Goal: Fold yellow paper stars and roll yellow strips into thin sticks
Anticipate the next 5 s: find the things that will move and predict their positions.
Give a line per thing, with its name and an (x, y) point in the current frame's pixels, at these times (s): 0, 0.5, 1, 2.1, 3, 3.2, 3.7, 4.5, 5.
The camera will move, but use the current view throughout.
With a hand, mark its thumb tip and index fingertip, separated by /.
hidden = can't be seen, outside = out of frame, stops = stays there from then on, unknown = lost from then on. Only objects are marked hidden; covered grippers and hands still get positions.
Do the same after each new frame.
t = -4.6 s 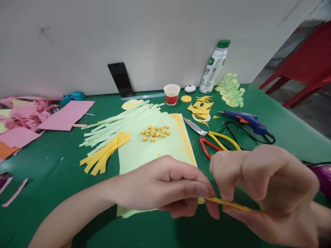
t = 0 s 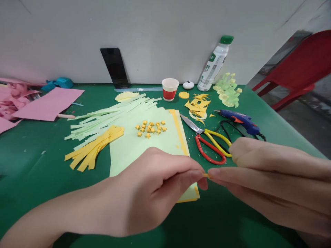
thin rolled yellow paper stick: (206, 176) (204, 172) (202, 159) (191, 142) stops
left hand: (193, 171)/(202, 196) (195, 167)/(199, 193) (192, 155)/(199, 177) (184, 142)/(185, 154) stops

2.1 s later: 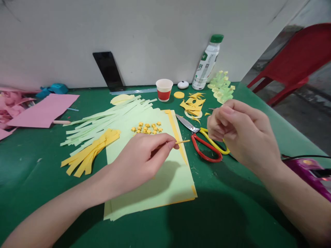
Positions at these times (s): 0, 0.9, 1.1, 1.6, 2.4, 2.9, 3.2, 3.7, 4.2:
thin rolled yellow paper stick: (179, 143) (180, 142) (180, 142) (180, 142) (180, 142) (180, 142) (177, 140) (168, 131) (169, 132)
left hand: (172, 142)/(174, 154) (171, 143)/(175, 153) (172, 143)/(175, 154) (172, 142)/(175, 154) (172, 143)/(175, 155) (172, 142)/(175, 154) (170, 140)/(172, 152) (162, 131)/(165, 142) (162, 133)/(166, 144)
right hand: (217, 110)/(228, 128) (202, 133)/(226, 124) (202, 126)/(236, 125) (201, 131)/(203, 115) (211, 126)/(215, 132) (208, 118)/(218, 134) (197, 120)/(204, 130) (184, 129)/(184, 125) (190, 133)/(204, 127)

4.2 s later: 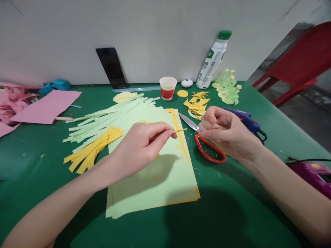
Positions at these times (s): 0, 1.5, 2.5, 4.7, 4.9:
thin rolled yellow paper stick: (176, 132) (186, 143) (193, 159) (188, 143) (188, 138)
left hand: (170, 133)/(173, 144) (180, 146)/(183, 153) (176, 163)/(179, 167) (180, 142)/(181, 164) (179, 138)/(183, 161)
right hand: (199, 133)/(215, 127) (187, 139)/(183, 139) (194, 161)/(194, 166) (219, 134)/(231, 156) (194, 140)/(224, 156)

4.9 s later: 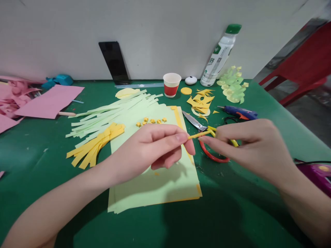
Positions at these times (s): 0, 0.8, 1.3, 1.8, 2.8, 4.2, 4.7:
thin rolled yellow paper stick: (195, 136) (200, 156) (203, 168) (200, 141) (177, 142) (177, 126) (174, 125)
left hand: (187, 135)/(190, 160) (200, 152)/(192, 177) (205, 163)/(192, 189) (190, 140)/(191, 159) (176, 117)/(180, 143) (163, 123)/(159, 129) (157, 118)/(152, 129)
right hand: (200, 138)/(232, 156) (202, 155)/(206, 161) (209, 157)/(218, 173) (214, 141)/(215, 143) (201, 147)/(204, 153) (198, 132)/(195, 136) (197, 131)/(193, 135)

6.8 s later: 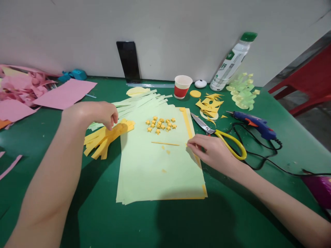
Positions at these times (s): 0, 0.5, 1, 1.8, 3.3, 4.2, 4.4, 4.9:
thin rolled yellow paper stick: (165, 143) (165, 143) (165, 143) (198, 137) (204, 141) (179, 136) (165, 136) (166, 135)
flat yellow paper strip: hidden (127, 145) (132, 152) (130, 153) stops
right hand: (189, 146)/(189, 150) (178, 168)/(164, 155) (162, 184)/(160, 156) (176, 160)/(188, 140) (201, 133)/(198, 137) (184, 134)/(185, 132) (173, 137)/(171, 130) (176, 185)/(176, 163)

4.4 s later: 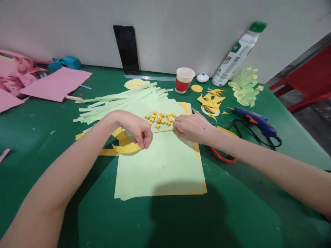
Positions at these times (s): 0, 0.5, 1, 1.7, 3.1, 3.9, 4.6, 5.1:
flat yellow paper strip: (128, 148) (127, 149) (129, 148) (195, 153) (233, 131) (243, 140) (229, 147) (230, 148)
left hand: (143, 148)/(144, 151) (143, 147)/(145, 150) (145, 147)/(146, 150) (198, 125)/(201, 124) (221, 111)/(211, 121) (235, 116)/(239, 133) (217, 122)/(224, 137) (226, 128)/(226, 135)
right hand: (174, 133)/(172, 125) (177, 181)/(178, 159) (202, 166)/(202, 153) (192, 139)/(180, 154) (230, 117)/(215, 140) (230, 127)/(229, 150) (225, 132)/(243, 152) (224, 132)/(245, 151)

